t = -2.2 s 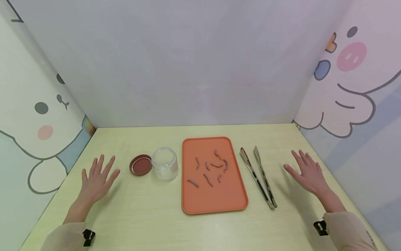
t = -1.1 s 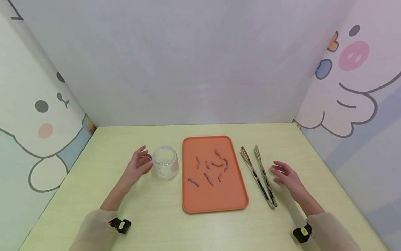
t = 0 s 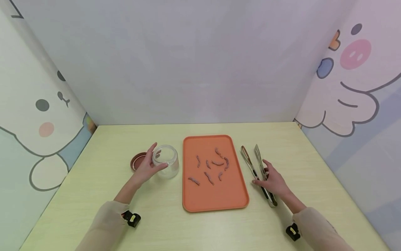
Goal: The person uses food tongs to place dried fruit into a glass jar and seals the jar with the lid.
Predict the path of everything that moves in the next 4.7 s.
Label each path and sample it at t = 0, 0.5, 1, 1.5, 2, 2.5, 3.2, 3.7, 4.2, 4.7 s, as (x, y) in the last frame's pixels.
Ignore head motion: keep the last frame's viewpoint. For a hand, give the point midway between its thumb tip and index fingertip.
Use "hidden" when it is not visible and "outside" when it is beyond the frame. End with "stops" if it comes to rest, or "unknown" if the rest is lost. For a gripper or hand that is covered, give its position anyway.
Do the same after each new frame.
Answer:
metal food tongs: (260, 176) (263, 172) (266, 161) (260, 159) (241, 172) (226, 182) (218, 185) (218, 186) (221, 184) (227, 171)
dried fruit strip: (194, 181) (194, 181) (194, 181) (194, 181) (194, 181) (194, 181) (194, 181) (193, 181) (195, 178) (200, 161)
right hand: (261, 172) (267, 170) (269, 164) (263, 164) (247, 179) (232, 189) (223, 191) (223, 193) (226, 191) (232, 178)

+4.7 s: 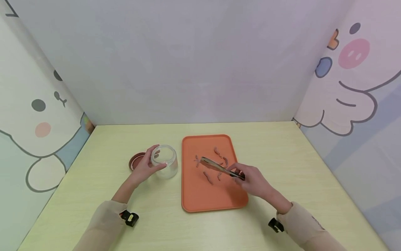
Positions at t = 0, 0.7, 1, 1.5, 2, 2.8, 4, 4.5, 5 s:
metal food tongs: (226, 171) (223, 155) (215, 155) (201, 161) (192, 158) (205, 151) (237, 153) (236, 157) (234, 159)
dried fruit strip: (199, 161) (193, 144) (184, 144) (172, 152) (164, 150) hidden hidden hidden hidden
right hand: (231, 178) (227, 161) (219, 161) (206, 167) (197, 164) (208, 157) (239, 159) (240, 163) (238, 165)

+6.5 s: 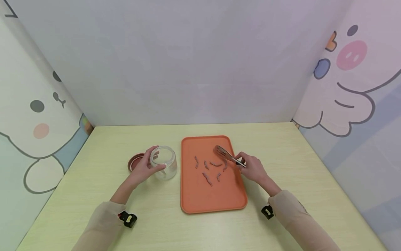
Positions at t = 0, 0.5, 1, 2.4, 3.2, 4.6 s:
metal food tongs: (233, 159) (235, 157) (232, 153) (196, 160) (185, 158) (214, 155)
dried fruit strip: (217, 151) (218, 148) (212, 142) (171, 150) (159, 151) hidden
right hand: (237, 164) (238, 162) (235, 159) (201, 165) (189, 165) (217, 161)

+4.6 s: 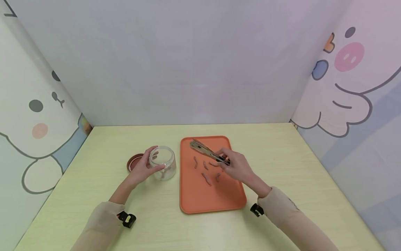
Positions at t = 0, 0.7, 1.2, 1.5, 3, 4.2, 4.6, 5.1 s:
metal food tongs: (214, 155) (223, 165) (225, 174) (225, 174) (226, 170) (219, 156) (211, 159) (200, 164)
short dried fruit strip: (205, 165) (205, 165) (205, 165) (205, 165) (204, 161) (193, 143) (186, 148) (172, 153)
right hand: (217, 161) (226, 172) (230, 180) (229, 181) (230, 176) (223, 163) (216, 166) (205, 171)

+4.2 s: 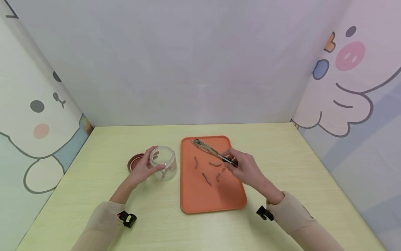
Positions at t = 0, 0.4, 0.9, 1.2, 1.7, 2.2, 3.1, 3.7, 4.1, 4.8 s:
metal food tongs: (219, 155) (212, 159) (200, 163) (194, 163) (186, 161) (187, 162) (213, 154) (217, 163) (214, 169) (212, 171)
short dried fruit strip: (194, 143) (186, 148) (172, 153) (166, 154) (160, 152) hidden hidden hidden hidden hidden
right hand: (224, 163) (216, 166) (205, 171) (199, 171) (191, 168) (190, 168) (216, 161) (220, 170) (216, 176) (215, 178)

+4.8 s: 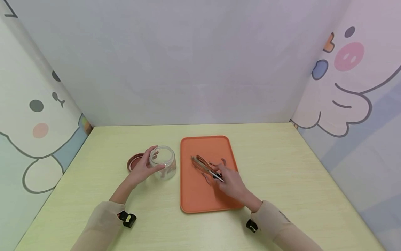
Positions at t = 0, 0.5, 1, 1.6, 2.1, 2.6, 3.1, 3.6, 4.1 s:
metal food tongs: (212, 171) (211, 171) (213, 172) (219, 168) (224, 159) (224, 153) (217, 154) (207, 162) (199, 166)
dried fruit strip: (194, 162) (190, 162) (189, 164) (194, 158) (198, 146) (194, 137) (185, 139) (175, 149) (166, 156)
right hand: (214, 177) (215, 178) (216, 178) (220, 173) (225, 166) (225, 160) (219, 161) (211, 169) (202, 174)

